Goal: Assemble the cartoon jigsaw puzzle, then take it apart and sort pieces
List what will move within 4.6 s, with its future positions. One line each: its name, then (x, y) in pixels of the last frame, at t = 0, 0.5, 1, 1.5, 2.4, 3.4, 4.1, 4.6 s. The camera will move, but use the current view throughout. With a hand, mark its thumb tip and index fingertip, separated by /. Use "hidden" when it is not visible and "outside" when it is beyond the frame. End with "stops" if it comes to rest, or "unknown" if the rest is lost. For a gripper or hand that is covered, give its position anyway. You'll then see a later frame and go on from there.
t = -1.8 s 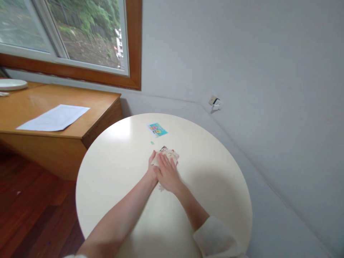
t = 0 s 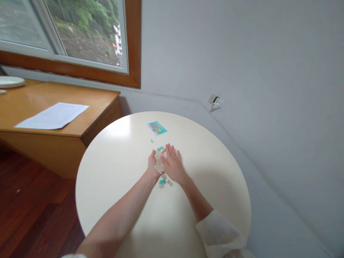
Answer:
right hand: (160, 159)/(164, 148) (162, 161)/(164, 151) (165, 161)/(168, 151) (156, 167)/(158, 156) (161, 163)/(161, 153) (157, 168)/(159, 154) (160, 166)/(161, 153) (163, 163)/(164, 152)

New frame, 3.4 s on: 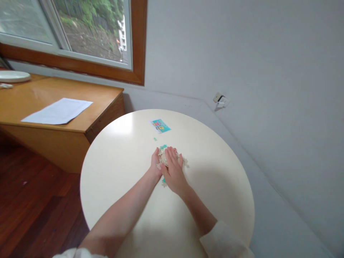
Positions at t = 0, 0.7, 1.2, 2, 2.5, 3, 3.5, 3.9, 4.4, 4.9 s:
right hand: (160, 166)/(162, 152) (162, 164)/(164, 151) (166, 161)/(167, 150) (164, 163)/(164, 152) (163, 160)/(166, 148) (163, 162)/(164, 151) (164, 165)/(164, 153) (162, 162)/(162, 151) (185, 152)/(182, 144) (184, 157)/(179, 155)

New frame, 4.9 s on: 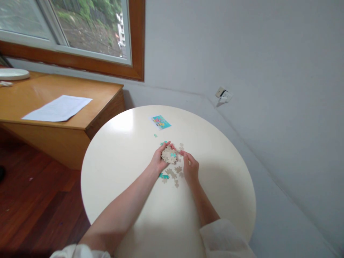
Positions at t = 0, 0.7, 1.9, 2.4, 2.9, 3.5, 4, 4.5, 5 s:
bunch of jigsaw puzzle pieces: (169, 156) (174, 157) (175, 159) (174, 162) stops
left hand: (166, 143)/(170, 140) (174, 153)/(175, 143) (179, 149)/(179, 145) (181, 152)/(178, 148) (181, 151)/(177, 152) (182, 153)/(177, 151) (182, 152)/(177, 152) (183, 156)/(179, 153) (181, 153)/(178, 152)
right hand: (185, 154)/(179, 151) (176, 156)/(177, 151) (178, 154)/(177, 154) (180, 154)/(181, 153) (181, 153)/(179, 157) (184, 152)/(183, 152) (182, 154)/(180, 153) (182, 154)/(181, 155) (186, 153)/(182, 156)

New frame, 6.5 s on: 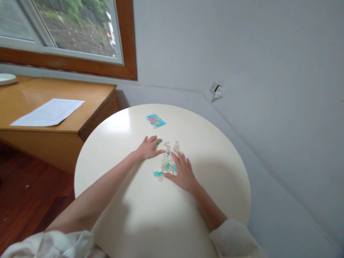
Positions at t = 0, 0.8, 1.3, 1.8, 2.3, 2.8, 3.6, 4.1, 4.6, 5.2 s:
bunch of jigsaw puzzle pieces: (169, 160) (167, 156) (167, 158) (167, 154) (167, 154) (166, 159) (166, 148) (169, 152) (168, 153) (166, 155)
left hand: (163, 151)/(161, 140) (164, 144)/(169, 144) (163, 170)/(161, 151) (163, 154)/(166, 153) (165, 142)/(168, 142) (166, 171)/(161, 154) (165, 141)/(166, 142) (159, 151)/(160, 144) (167, 145)/(168, 142) (166, 139)/(167, 142)
right hand: (164, 174)/(172, 154) (172, 151)/(168, 150) (167, 172)/(173, 154) (166, 154)/(165, 151) (171, 145)/(172, 151) (166, 169)/(171, 153) (167, 139)/(167, 144) (178, 155)/(182, 146) (169, 143)/(168, 140) (168, 138)/(165, 142)

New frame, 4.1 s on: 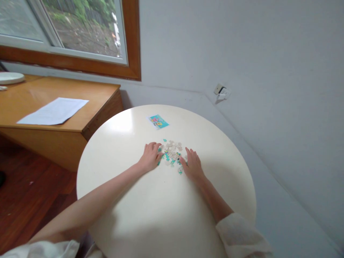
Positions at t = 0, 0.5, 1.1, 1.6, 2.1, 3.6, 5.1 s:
left hand: (161, 153)/(163, 146) (170, 146)/(171, 143) (169, 140)/(169, 144) (167, 137)/(168, 140) (167, 145)/(168, 143) (156, 142)/(157, 144) (156, 142)/(157, 143)
right hand: (180, 157)/(184, 148) (171, 145)/(171, 142) (171, 139)/(167, 143) (180, 138)/(174, 139) (160, 165)/(165, 149) (173, 135)/(176, 142) (178, 129)/(183, 141)

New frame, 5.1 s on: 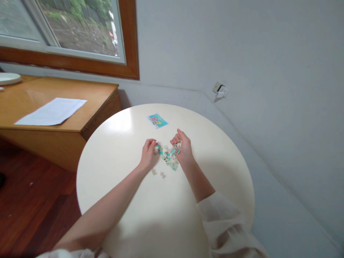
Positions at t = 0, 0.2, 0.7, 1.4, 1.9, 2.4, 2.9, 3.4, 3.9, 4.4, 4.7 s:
bunch of jigsaw puzzle pieces: (170, 155) (167, 158) (167, 157) (167, 157) (164, 158) stops
left hand: (155, 141)/(156, 142) (155, 141)/(156, 142) (155, 141)/(156, 142) (155, 141)/(156, 142) (153, 140)/(154, 141) (144, 137)/(146, 138) (160, 139)/(160, 132) (165, 162)/(164, 151) (161, 157)/(161, 157) (158, 154)/(159, 157) (156, 152)/(159, 153)
right hand: (177, 128)/(182, 139) (176, 131)/(183, 142) (180, 132)/(180, 140) (182, 135)/(172, 130) (168, 146)/(161, 143) (144, 177)/(150, 157) (162, 166)/(176, 148) (163, 156)/(167, 149) (166, 154)/(167, 155) (167, 153)/(170, 159) (170, 153)/(171, 159)

